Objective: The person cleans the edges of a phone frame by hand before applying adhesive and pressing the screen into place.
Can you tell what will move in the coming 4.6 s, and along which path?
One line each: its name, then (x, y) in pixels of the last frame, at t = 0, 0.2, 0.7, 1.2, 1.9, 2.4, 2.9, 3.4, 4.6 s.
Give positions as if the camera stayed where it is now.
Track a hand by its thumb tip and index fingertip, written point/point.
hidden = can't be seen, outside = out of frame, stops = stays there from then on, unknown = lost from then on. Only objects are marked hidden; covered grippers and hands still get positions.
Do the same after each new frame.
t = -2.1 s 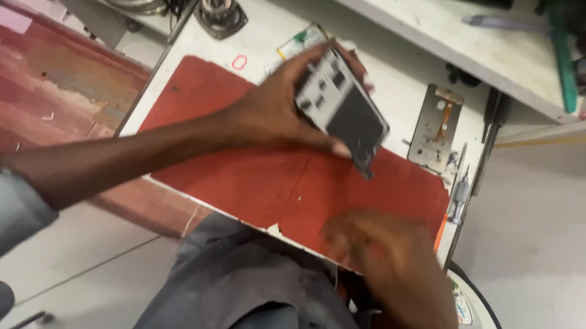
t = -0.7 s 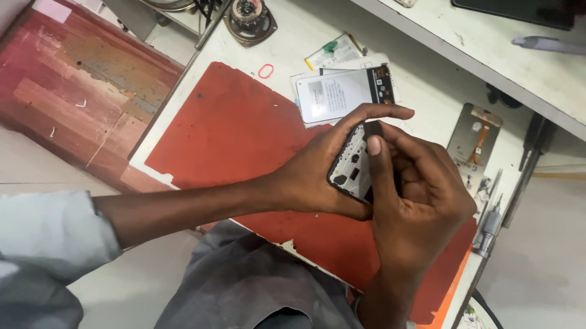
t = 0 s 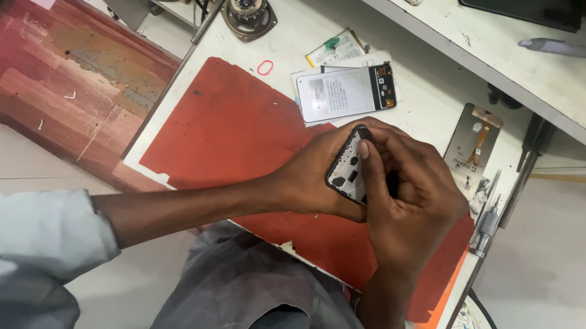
black and silver phone frame: (358, 174) (358, 174) (359, 175) (357, 185) (358, 192) (357, 198) (363, 199) (364, 199) (374, 196)
small black scraper blade: (364, 134) (367, 135) (366, 138) (364, 149) (359, 168) (359, 174) (370, 163) (368, 170) (383, 164)
left hand: (371, 216)/(390, 148) (372, 219)/(390, 151) (375, 222)/(392, 153) (376, 232)/(386, 170) (370, 234)/(393, 170) (370, 240)/(395, 176) (377, 242)/(395, 177) (377, 244)/(402, 183) (387, 243)/(408, 184)
right hand: (367, 145)/(380, 128) (370, 146)/(383, 129) (370, 149)/(384, 134) (365, 161)/(376, 141) (365, 178)/(372, 160) (368, 180)/(376, 161) (377, 174)/(388, 156) (376, 180)/(387, 162) (387, 172)/(399, 154)

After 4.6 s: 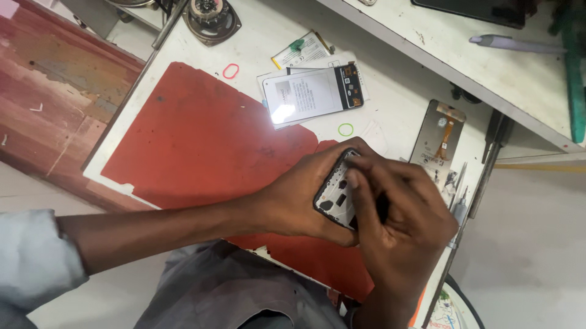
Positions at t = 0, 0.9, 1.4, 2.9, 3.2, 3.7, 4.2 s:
black and silver phone frame: (344, 196) (352, 201) (350, 195) (349, 188) (347, 186) (334, 186) (329, 187)
small black scraper blade: (350, 164) (361, 167) (355, 170) (319, 200) (323, 193) (325, 175) (300, 197)
left hand: (358, 240)/(375, 181) (361, 245)/(385, 189) (354, 241)/(380, 187) (347, 247)/(377, 185) (348, 242)/(376, 181) (337, 238)/(363, 176) (331, 240)/(356, 183)
right hand: (355, 171)/(365, 153) (362, 179)/(374, 160) (361, 180)/(371, 162) (327, 205)/(332, 188) (329, 200)/(335, 183) (330, 185)/(339, 166) (311, 198)/(314, 184)

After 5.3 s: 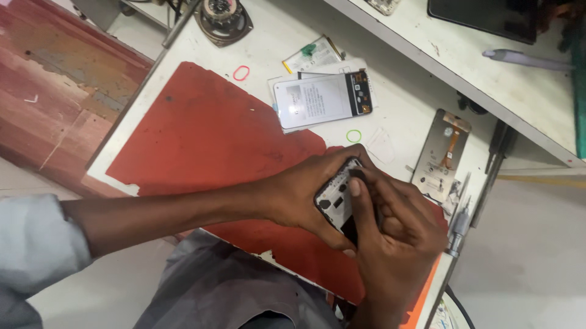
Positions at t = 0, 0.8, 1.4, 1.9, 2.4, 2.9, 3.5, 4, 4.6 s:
black and silver phone frame: (345, 203) (343, 197) (350, 194) (353, 200) (361, 199) (357, 202) (356, 196) (364, 215) (370, 197)
small black scraper blade: (354, 174) (338, 181) (324, 200) (349, 190) (360, 183) (363, 178) (332, 204) (352, 189) (339, 205)
left hand: (346, 252)/(370, 190) (343, 247)/(372, 188) (345, 249)/(379, 188) (347, 252)/(382, 192) (359, 251)/(393, 192) (359, 254)/(389, 192) (353, 257)/(391, 194) (369, 268)/(395, 207) (363, 256)/(398, 188)
right hand: (358, 184)/(369, 169) (346, 189)/(355, 174) (333, 204)/(340, 191) (355, 200)/(364, 186) (368, 194)/(382, 178) (367, 191)/(380, 177) (345, 209)/(349, 195) (367, 199)/(378, 184) (351, 208)/(360, 192)

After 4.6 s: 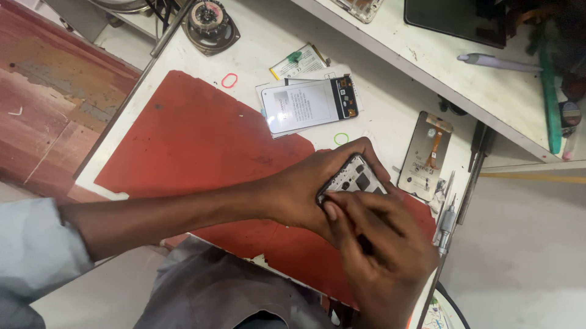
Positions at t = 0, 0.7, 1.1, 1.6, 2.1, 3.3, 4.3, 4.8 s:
black and silver phone frame: (355, 190) (352, 206) (348, 205) (345, 203) (351, 190) (341, 202) (346, 196) (344, 192)
small black scraper blade: (326, 198) (362, 173) (358, 172) (351, 175) (333, 189) (347, 177) (335, 188) (326, 190)
left hand: (351, 247)/(381, 180) (358, 254)/(377, 191) (356, 255)/(375, 192) (347, 248)/(369, 186) (346, 242)/(371, 182) (334, 248)/(359, 189) (338, 245)/(369, 187) (332, 242)/(363, 185)
right hand: (337, 200)/(345, 184) (366, 186)/(379, 171) (363, 184)/(378, 169) (355, 183)/(367, 168) (339, 198)/(347, 184) (349, 186)/(360, 174) (339, 196)/(349, 183) (332, 199)/(339, 183)

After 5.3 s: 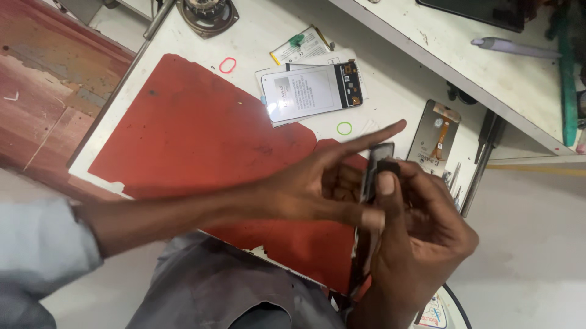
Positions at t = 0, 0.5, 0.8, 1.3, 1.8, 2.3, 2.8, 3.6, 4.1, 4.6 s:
black and silver phone frame: (370, 201) (341, 192) (318, 170) (285, 164) (289, 166) (292, 166) (292, 165) (290, 165) (289, 166) (300, 169)
small black scraper blade: (387, 167) (385, 148) hidden hidden hidden hidden hidden hidden hidden hidden
smartphone with purple screen: hidden hidden hidden (334, 234) outside outside stops
left hand: (371, 220)/(399, 131) (334, 155)/(365, 181) (307, 131)/(350, 163) (272, 123)/(314, 158) (277, 125)/(320, 172) (277, 126)/(322, 170) (277, 125)/(321, 170) (274, 124)/(320, 162) (273, 127)/(320, 157) (281, 131)/(324, 131)
right hand: (386, 177)/(395, 162) (385, 167)/(394, 157) (343, 263)/(323, 260) (384, 200)/(369, 183) (548, 5)/outside (515, 59)/(512, 57) (528, 49)/(517, 54) (537, 55)/(527, 53) (511, 64)/(507, 60) (490, 114)/(493, 121)

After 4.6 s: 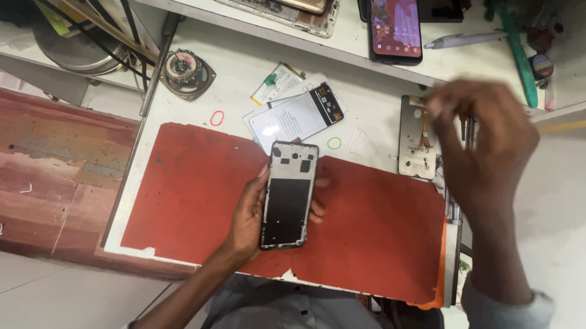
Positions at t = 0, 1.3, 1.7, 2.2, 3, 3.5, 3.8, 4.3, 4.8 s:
black and silver phone frame: (289, 196) (321, 208) (320, 209) (321, 211) (318, 212) (313, 212) (314, 211) (311, 210) (308, 210)
small black scraper blade: hidden (318, 161) (313, 163) (319, 167) (320, 163) (308, 166) (315, 163) (307, 167) (303, 168)
left hand: (261, 169)/(302, 153) (295, 171)/(328, 150) (300, 169)/(334, 151) (320, 191)/(327, 154) (297, 172)/(332, 155) (293, 178)/(325, 158) (294, 172)/(325, 154) (291, 175)/(323, 155) (288, 171)/(319, 155)
right hand: (436, 100)/(442, 103) (320, 169)/(329, 158) (319, 171)/(328, 159) (322, 176)/(328, 160) (322, 175)/(330, 156) (314, 171)/(318, 157) (319, 172)/(324, 156) (313, 172)/(319, 160) (309, 175)/(315, 163)

